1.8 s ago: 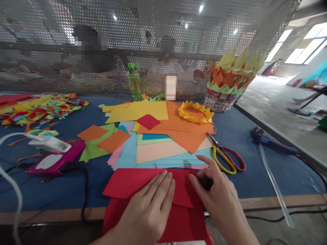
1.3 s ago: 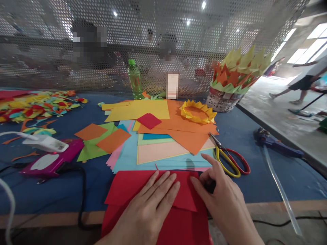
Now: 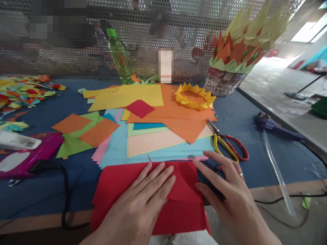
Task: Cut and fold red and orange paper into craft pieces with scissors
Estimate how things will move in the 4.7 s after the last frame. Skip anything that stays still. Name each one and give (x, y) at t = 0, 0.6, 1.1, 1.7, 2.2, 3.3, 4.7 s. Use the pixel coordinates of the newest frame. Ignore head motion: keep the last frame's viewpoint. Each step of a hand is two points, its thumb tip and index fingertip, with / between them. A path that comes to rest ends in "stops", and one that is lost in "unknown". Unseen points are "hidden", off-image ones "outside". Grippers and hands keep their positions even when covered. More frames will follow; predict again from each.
left hand: (152, 198)/(176, 180) (158, 200)/(173, 172) (160, 200)/(176, 174) (160, 199)/(176, 181) (161, 199)/(177, 179) (161, 197)/(179, 179) (160, 197)/(175, 180)
right hand: (202, 182)/(194, 163) (193, 204)/(191, 173) (193, 204)/(191, 174) (194, 204)/(192, 174) (193, 203)/(192, 173) (203, 178)/(200, 172) (196, 170)/(195, 172)

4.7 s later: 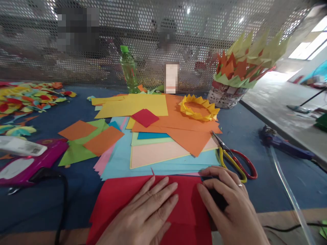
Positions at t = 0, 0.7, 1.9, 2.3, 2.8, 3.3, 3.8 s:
right hand: (202, 187)/(201, 189) (200, 186)/(201, 185) (198, 183)/(202, 184) (199, 181)/(205, 177) (199, 181)/(202, 181) stops

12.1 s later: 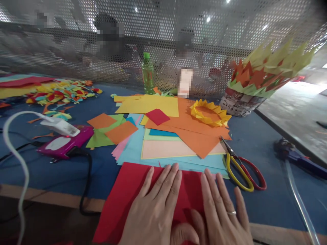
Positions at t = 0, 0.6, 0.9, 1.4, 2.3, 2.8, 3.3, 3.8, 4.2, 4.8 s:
large red paper sheet: (162, 206) (162, 204) (162, 208) (159, 208) (157, 218) (167, 219) (169, 213) (172, 187) (171, 180) (172, 181)
small red paper rectangle: (197, 191) (187, 187) (188, 193) (194, 208) (212, 165) stops
left hand: (191, 225)/(182, 176) (158, 208)/(152, 167) (144, 212)/(142, 169) (136, 215)/(138, 175) (132, 195)/(141, 166) (92, 215)/(95, 224) (104, 231)/(131, 227) (139, 186)/(136, 179) (142, 173)/(136, 166) (143, 176)/(136, 164)
right hand: (195, 207)/(197, 179) (186, 214)/(193, 181) (190, 214)/(193, 185) (214, 224)/(201, 202) (187, 197)/(190, 176) (235, 218)/(229, 202) (217, 240)/(207, 220) (207, 192)/(213, 195) (205, 181)/(212, 162) (204, 184)/(212, 163)

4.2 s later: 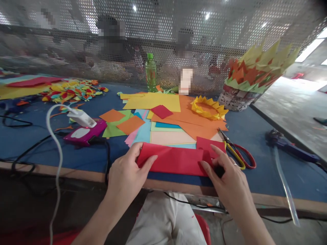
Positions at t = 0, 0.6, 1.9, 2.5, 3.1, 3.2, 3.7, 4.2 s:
left hand: (153, 155)/(147, 150) (153, 158)/(147, 149) (187, 211)/(187, 172) (181, 218)/(179, 172) (158, 203)/(149, 169) (172, 204)/(165, 169) (168, 194)/(161, 163) (177, 194)/(168, 159)
right hand: (204, 161)/(211, 147) (204, 163)/(210, 147) (206, 167)/(208, 149) (190, 199)/(187, 172) (188, 196)/(187, 171) (188, 196)/(187, 172) (192, 193)/(191, 171) (203, 196)/(205, 172)

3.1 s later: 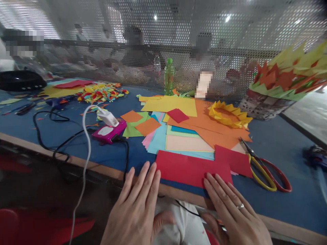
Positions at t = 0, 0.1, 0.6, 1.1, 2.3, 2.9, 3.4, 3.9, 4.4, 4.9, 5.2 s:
left hand: (172, 211)/(165, 174) (188, 216)/(182, 176) (183, 204)/(177, 169) (194, 205)/(186, 166) (182, 190)/(174, 157) (182, 191)/(173, 155) (171, 188)/(161, 155) (159, 180)/(156, 154) (160, 173)/(150, 147) (160, 170)/(159, 151) (160, 166)/(160, 148)
right hand: (205, 210)/(205, 182) (204, 210)/(205, 183) (209, 207)/(208, 182) (222, 213)/(226, 186) (178, 202)/(190, 160) (202, 208)/(221, 168) (212, 208)/(223, 175) (215, 211)/(223, 183) (208, 201)/(220, 163) (207, 199)/(215, 163) (215, 190)/(217, 163)

